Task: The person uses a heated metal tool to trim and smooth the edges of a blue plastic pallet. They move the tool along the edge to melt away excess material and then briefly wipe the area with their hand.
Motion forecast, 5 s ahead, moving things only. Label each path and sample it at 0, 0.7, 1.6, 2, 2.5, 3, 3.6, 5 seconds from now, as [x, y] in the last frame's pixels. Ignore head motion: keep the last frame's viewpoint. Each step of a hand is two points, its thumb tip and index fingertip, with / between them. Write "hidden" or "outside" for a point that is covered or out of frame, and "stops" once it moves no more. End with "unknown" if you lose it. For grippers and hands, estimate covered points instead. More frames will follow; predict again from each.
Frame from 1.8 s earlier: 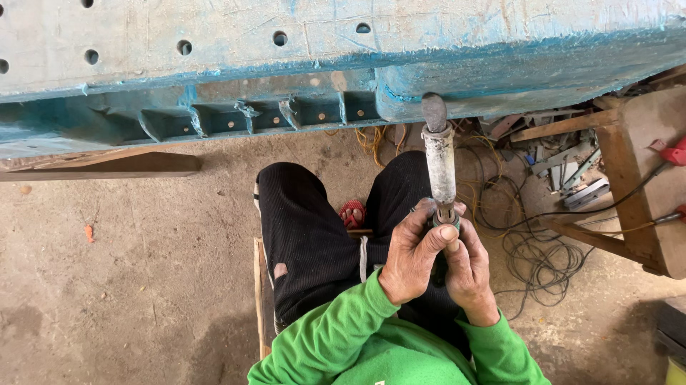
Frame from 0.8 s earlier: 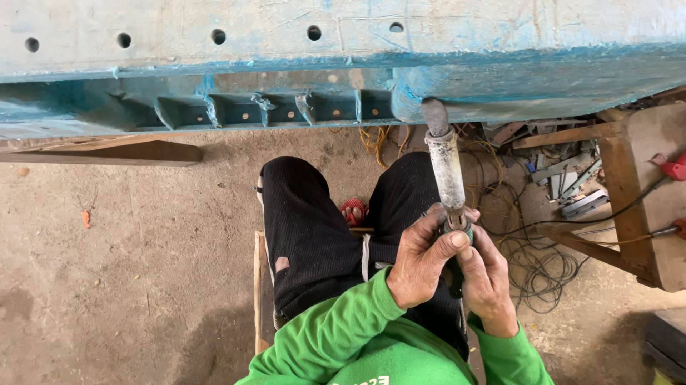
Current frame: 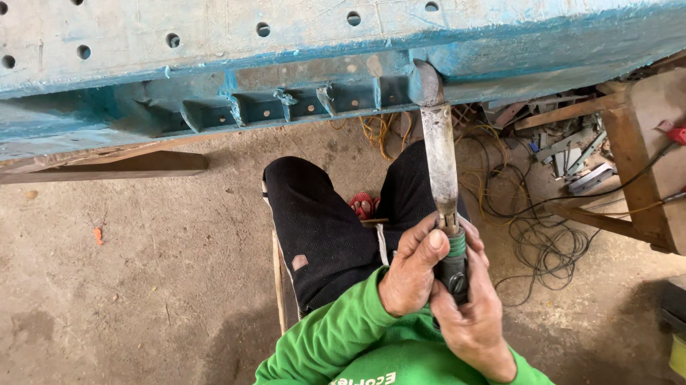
soldering iron with green handle: [445, 192] [445, 196] [492, 194] [494, 193] [431, 212] [411, 218] [417, 218] [447, 213]
left hand: [436, 238]/[471, 239] [429, 237]/[464, 242] [506, 235]/[524, 228] [508, 236]/[525, 229] [419, 258]/[452, 261] [384, 251]/[422, 265] [388, 251]/[426, 264] [450, 294]/[449, 264]
right hand: [438, 283]/[457, 239] [429, 285]/[445, 244] [513, 273]/[513, 227] [515, 271]/[511, 227] [419, 310]/[437, 255] [388, 309]/[408, 254] [389, 303]/[413, 250] [432, 292]/[465, 251]

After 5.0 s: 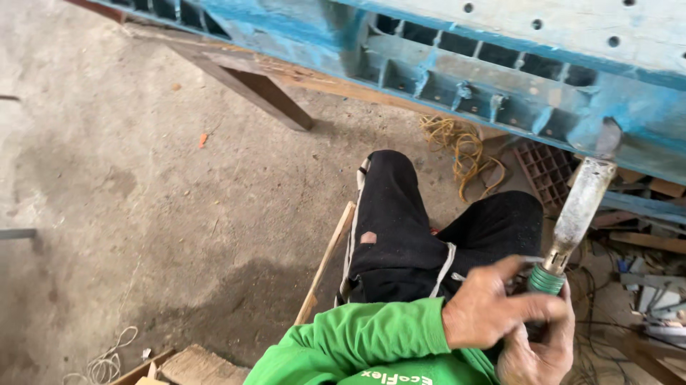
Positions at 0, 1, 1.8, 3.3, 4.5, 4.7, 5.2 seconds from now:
soldering iron with green handle: [565, 241] [528, 225] [525, 215] [531, 223] [524, 221] [524, 222] [525, 214]
left hand: [554, 308]/[549, 286] [515, 261]/[504, 227] [506, 246]/[500, 232] [514, 252]/[510, 247] [508, 253]/[501, 255] [506, 257]/[499, 256] [508, 246]/[504, 246]
right hand: [514, 308]/[563, 283] outside outside outside outside outside outside

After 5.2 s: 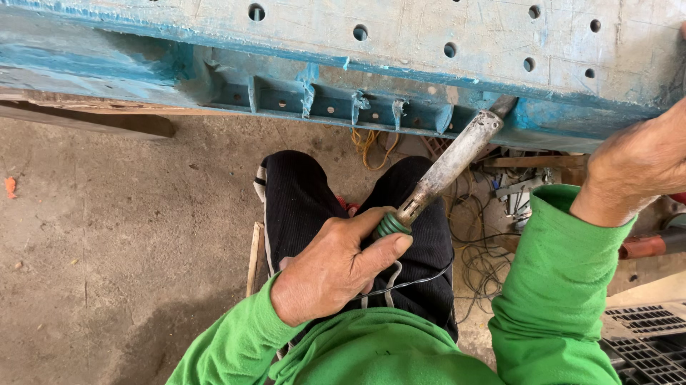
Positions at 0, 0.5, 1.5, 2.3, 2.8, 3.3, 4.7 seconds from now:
soldering iron with green handle: [421, 197] [426, 206] [420, 187] [416, 197] [405, 187] [416, 189] [466, 195]
left hand: [406, 242]/[405, 232] [411, 253]/[407, 247] [403, 229]/[403, 231] [406, 245]/[402, 236] [421, 235]/[410, 205] [425, 232]/[429, 218] [487, 243]/[486, 236]
right hand: outside outside outside/[675, 34] outside/[665, 50] [421, 249]/[389, 224] [402, 257]/[409, 214] [477, 262]/[487, 218]

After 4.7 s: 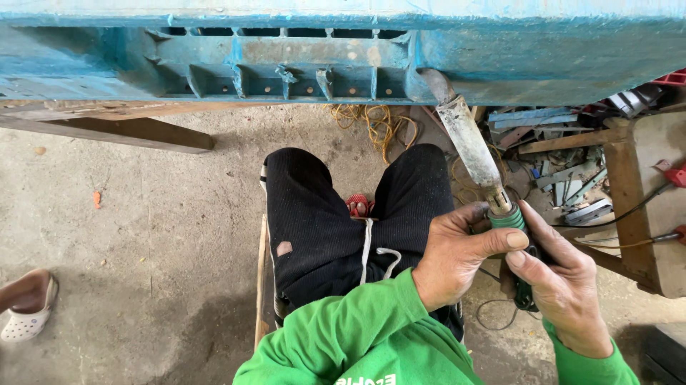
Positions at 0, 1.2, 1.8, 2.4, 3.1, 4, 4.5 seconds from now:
soldering iron with green handle: [492, 188] [505, 184] [473, 188] [432, 194] [395, 191] [419, 197] [447, 188]
left hand: [515, 235]/[516, 229] [522, 232]/[525, 217] [486, 240]/[491, 223] [421, 247]/[436, 233] [380, 238]/[402, 229] [414, 244]/[424, 238] [458, 233]/[465, 218]
right hand: [514, 257]/[523, 210] [518, 247]/[533, 203] [477, 264]/[501, 212] [404, 275]/[447, 227] [359, 276]/[410, 230] [397, 268]/[437, 226] [449, 255]/[473, 213]

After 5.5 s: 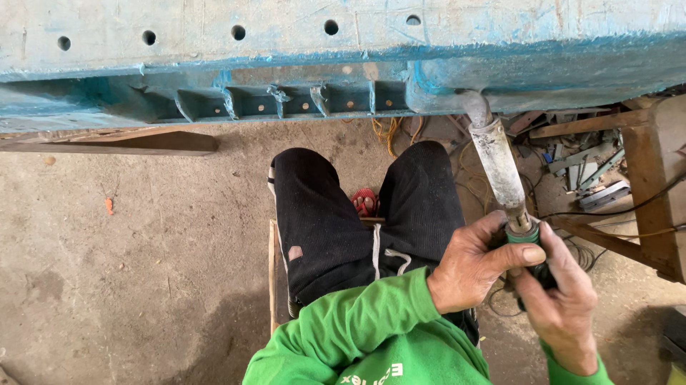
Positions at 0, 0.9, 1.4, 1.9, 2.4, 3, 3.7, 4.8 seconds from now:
soldering iron with green handle: [511, 201] [480, 205] [496, 200] [502, 208] [480, 206] [482, 205] [491, 206] [500, 210]
left hand: [534, 254]/[532, 244] [485, 263]/[496, 253] [502, 258]/[508, 245] [526, 260]/[522, 248] [509, 251]/[512, 232] [508, 252]/[514, 229] [518, 247]/[520, 233] [521, 254]/[524, 236]
right hand: [518, 269]/[539, 228] [473, 289]/[507, 247] [501, 271]/[525, 239] [515, 264]/[537, 234] [495, 260]/[517, 227] [498, 260]/[519, 230] [503, 252]/[521, 220] [506, 254]/[527, 225]

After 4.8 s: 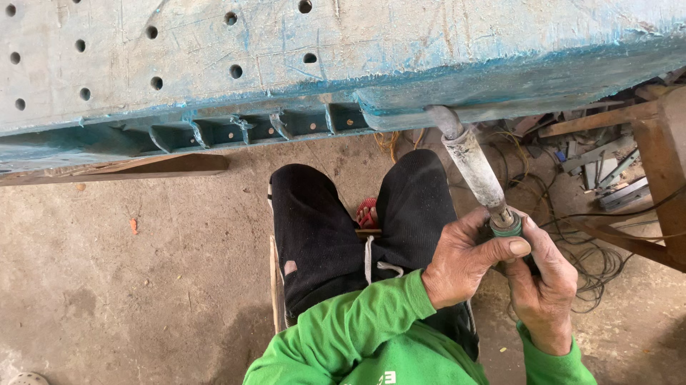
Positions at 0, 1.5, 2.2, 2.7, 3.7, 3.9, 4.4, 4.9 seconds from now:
soldering iron with green handle: [494, 203] [481, 206] [477, 209] [478, 210] [459, 215] [456, 217] [456, 214] [465, 209]
left hand: [517, 247]/[521, 228] [509, 246]/[511, 230] [503, 258]/[511, 236] [501, 261]/[509, 245] [467, 272]/[487, 260] [458, 271]/[481, 260] [472, 265]/[487, 247] [486, 261]/[496, 240]
right hand: [506, 248]/[523, 216] [499, 251]/[512, 216] [498, 262]/[515, 231] [490, 271]/[511, 236] [458, 302]/[490, 252] [452, 298]/[483, 255] [467, 290]/[488, 241] [485, 278]/[498, 232]

